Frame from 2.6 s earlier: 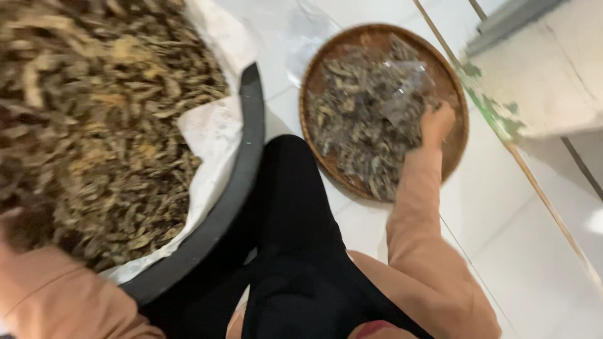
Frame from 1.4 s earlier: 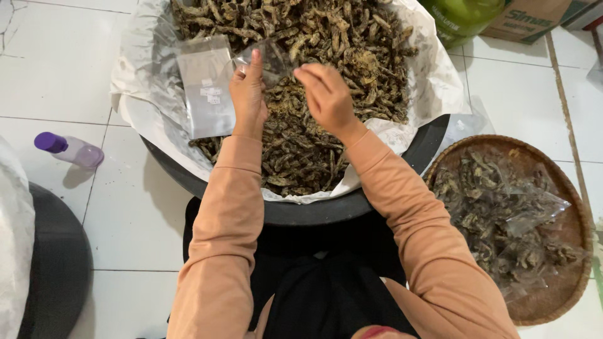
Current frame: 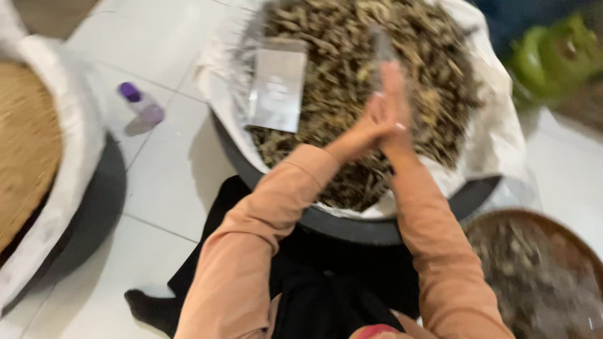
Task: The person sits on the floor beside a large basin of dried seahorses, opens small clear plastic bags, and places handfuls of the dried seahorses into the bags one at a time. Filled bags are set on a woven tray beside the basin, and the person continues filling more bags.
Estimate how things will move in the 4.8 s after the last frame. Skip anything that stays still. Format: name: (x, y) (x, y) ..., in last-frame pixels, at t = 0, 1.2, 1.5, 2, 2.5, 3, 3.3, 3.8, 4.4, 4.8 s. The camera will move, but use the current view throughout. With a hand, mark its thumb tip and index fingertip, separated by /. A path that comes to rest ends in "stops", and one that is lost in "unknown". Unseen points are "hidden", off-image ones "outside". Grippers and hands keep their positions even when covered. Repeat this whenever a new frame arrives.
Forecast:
clear plastic bag: (383, 61) (344, 64) (346, 63) (340, 63) (336, 71) (340, 97) (342, 100) (341, 104) (314, 67) (328, 74)
left hand: (398, 122)/(388, 87) (302, 47)/(290, 55) (301, 48)/(289, 60) (289, 51)/(290, 61) (288, 66)/(297, 72) (303, 86)/(326, 84) (308, 89)/(328, 91) (310, 92)/(335, 92) (268, 62)/(272, 61) (275, 64)/(289, 69)
right hand: (373, 94)/(385, 65) (367, 134)/(380, 110) (364, 156)/(375, 125) (355, 169)/(342, 137) (395, 97)/(401, 94) (371, 105)/(369, 80) (378, 96)/(382, 72) (359, 128)/(362, 78) (308, 184)/(301, 134) (327, 187)/(309, 156)

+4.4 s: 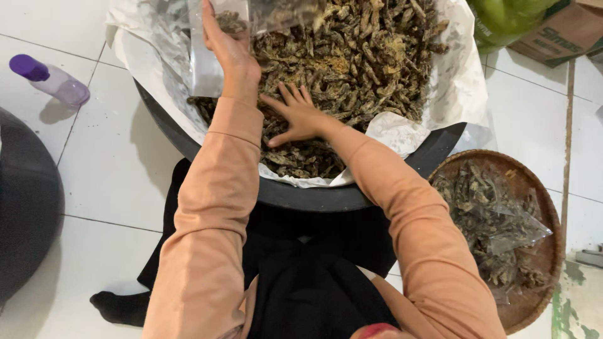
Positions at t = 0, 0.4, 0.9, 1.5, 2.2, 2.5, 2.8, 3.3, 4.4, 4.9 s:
clear plastic bag: (264, 17) (281, 24) (278, 19) (300, 52) (304, 30) (298, 28) (297, 24) (245, 15) (297, 46) (280, 31)
left hand: (208, 14)/(214, 12) (217, 17)/(235, 21) (218, 27)/(245, 27) (250, 24)/(248, 38) (240, 42)/(272, 32) (234, 41)/(263, 26) (230, 41)/(265, 22) (186, 28)/(214, 2) (232, 24)/(269, 8) (225, 16)/(251, 9)
right hand: (276, 153)/(260, 99) (296, 153)/(272, 122) (346, 67)/(349, 60) (342, 69)/(346, 61) (351, 52)/(361, 24) (349, 47)/(356, 30) (343, 56)/(352, 33) (305, 107)/(304, 71) (332, 53)/(334, 41) (317, 81)/(304, 71)

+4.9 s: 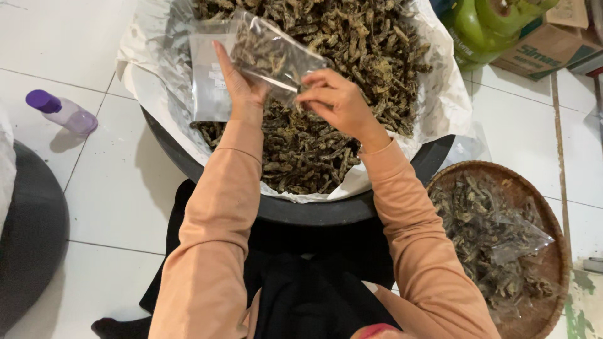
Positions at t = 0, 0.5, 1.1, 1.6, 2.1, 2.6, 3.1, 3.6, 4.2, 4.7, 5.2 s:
clear plastic bag: (275, 58) (294, 58) (278, 50) (255, 46) (267, 52) (264, 56) (282, 44) (284, 58) (275, 55) (302, 63) (301, 58)
left hand: (224, 48)/(248, 40) (264, 44)/(281, 43) (231, 46)/(250, 39) (211, 46)/(224, 33) (221, 57)/(238, 45) (217, 78)/(236, 63) (241, 50)/(257, 43) (246, 71)/(263, 62) (241, 60)/(260, 50) (261, 62)/(281, 53) (264, 54)/(282, 51)
right hand: (311, 102)/(298, 93) (329, 69)/(323, 57) (328, 71)/(326, 56) (286, 165)/(265, 133) (334, 70)/(364, 30) (325, 71)/(342, 61) (337, 63)/(342, 43) (341, 59)/(347, 51) (343, 65)/(350, 59) (333, 81)/(319, 60) (343, 63)/(339, 52)

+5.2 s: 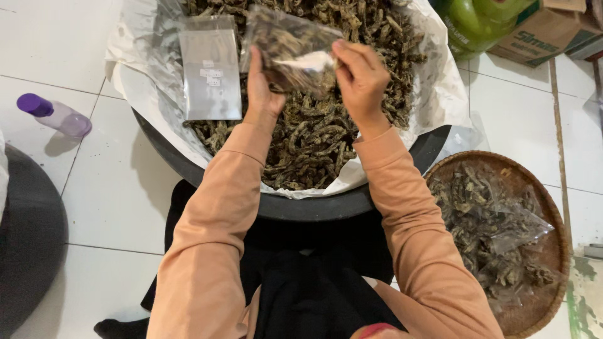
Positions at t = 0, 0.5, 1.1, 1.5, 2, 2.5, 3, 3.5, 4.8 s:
clear plastic bag: (292, 52) (301, 57) (519, 159) (541, 272) (501, 326) (488, 320) (506, 322) stops
clear plastic bag: hidden hidden hidden hidden hidden (244, 61) (289, 56) (281, 47) (285, 74)
labelled pack of clear plastic bags: (210, 69) (210, 69) (195, 59) (193, 57) (198, 70) (208, 59) stops
left hand: (256, 50)/(275, 46) (268, 51)/(293, 51) (228, 119)/(210, 70) (203, 100)/(197, 79) (196, 88)/(202, 79) (232, 55)/(225, 51) (280, 48)/(262, 63) (300, 67)/(277, 35) (251, 49)/(251, 19)
right hand: (336, 56)/(331, 45) (333, 67)/(322, 43) (490, 173)/(518, 162) (541, 275)/(569, 285) (505, 328)/(509, 325) (470, 326)/(472, 324) (306, 136)/(293, 110) (318, 71)/(318, 40) (282, 106)/(268, 77)

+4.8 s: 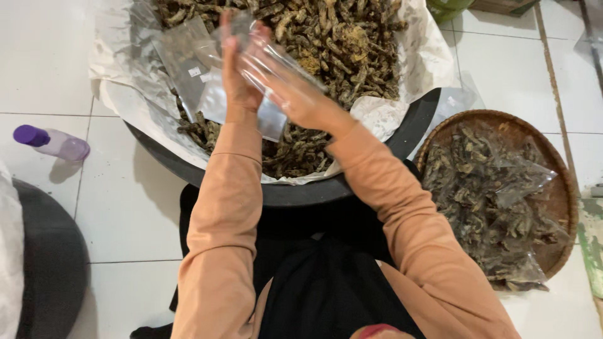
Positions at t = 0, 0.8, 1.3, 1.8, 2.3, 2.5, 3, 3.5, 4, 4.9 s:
clear plastic bag: (269, 64) (259, 56) (261, 51) (263, 47) (260, 43) (259, 43) (266, 45) (268, 47) (274, 46) (269, 41)
left hand: (231, 44)/(225, 14) (194, 50)/(212, 57) (192, 58)/(214, 64) (193, 67)/(226, 58) (194, 70)/(234, 56) (191, 72)/(227, 61) (201, 71)/(241, 54) (198, 70)/(234, 54) (204, 72)/(239, 53) (208, 69)/(242, 51)
right hand: (271, 96)/(253, 70) (331, 123)/(319, 103) (329, 5)/outside (282, 10)/outside (284, 30)/(276, 7) outside (331, 43)/(326, 31) (345, 139)/(333, 111) (354, 57)/(355, 36) (300, 36)/(299, 24)

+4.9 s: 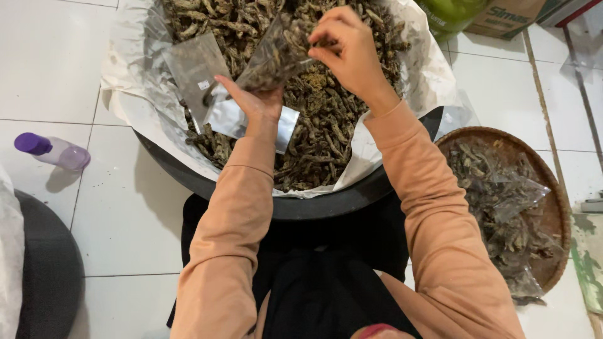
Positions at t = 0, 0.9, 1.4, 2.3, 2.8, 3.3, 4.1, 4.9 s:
clear plastic bag: (276, 57) (264, 65) (256, 54) (272, 60) (252, 59) (259, 58) (274, 59) (280, 56)
left hand: (214, 81)/(246, 65) (222, 74)/(241, 56) (238, 55)/(247, 47) (277, 58)/(280, 58) (239, 52)/(247, 45) (248, 54)/(257, 49) (254, 57)/(269, 48) (277, 57)/(287, 52)
right hand: (308, 53)/(309, 42) (307, 75)/(311, 65) (307, 85)/(308, 79) (299, 79)/(296, 69) (337, 118)/(334, 112) (329, 139)/(322, 122) (316, 78)/(321, 73) (322, 72)/(304, 47)

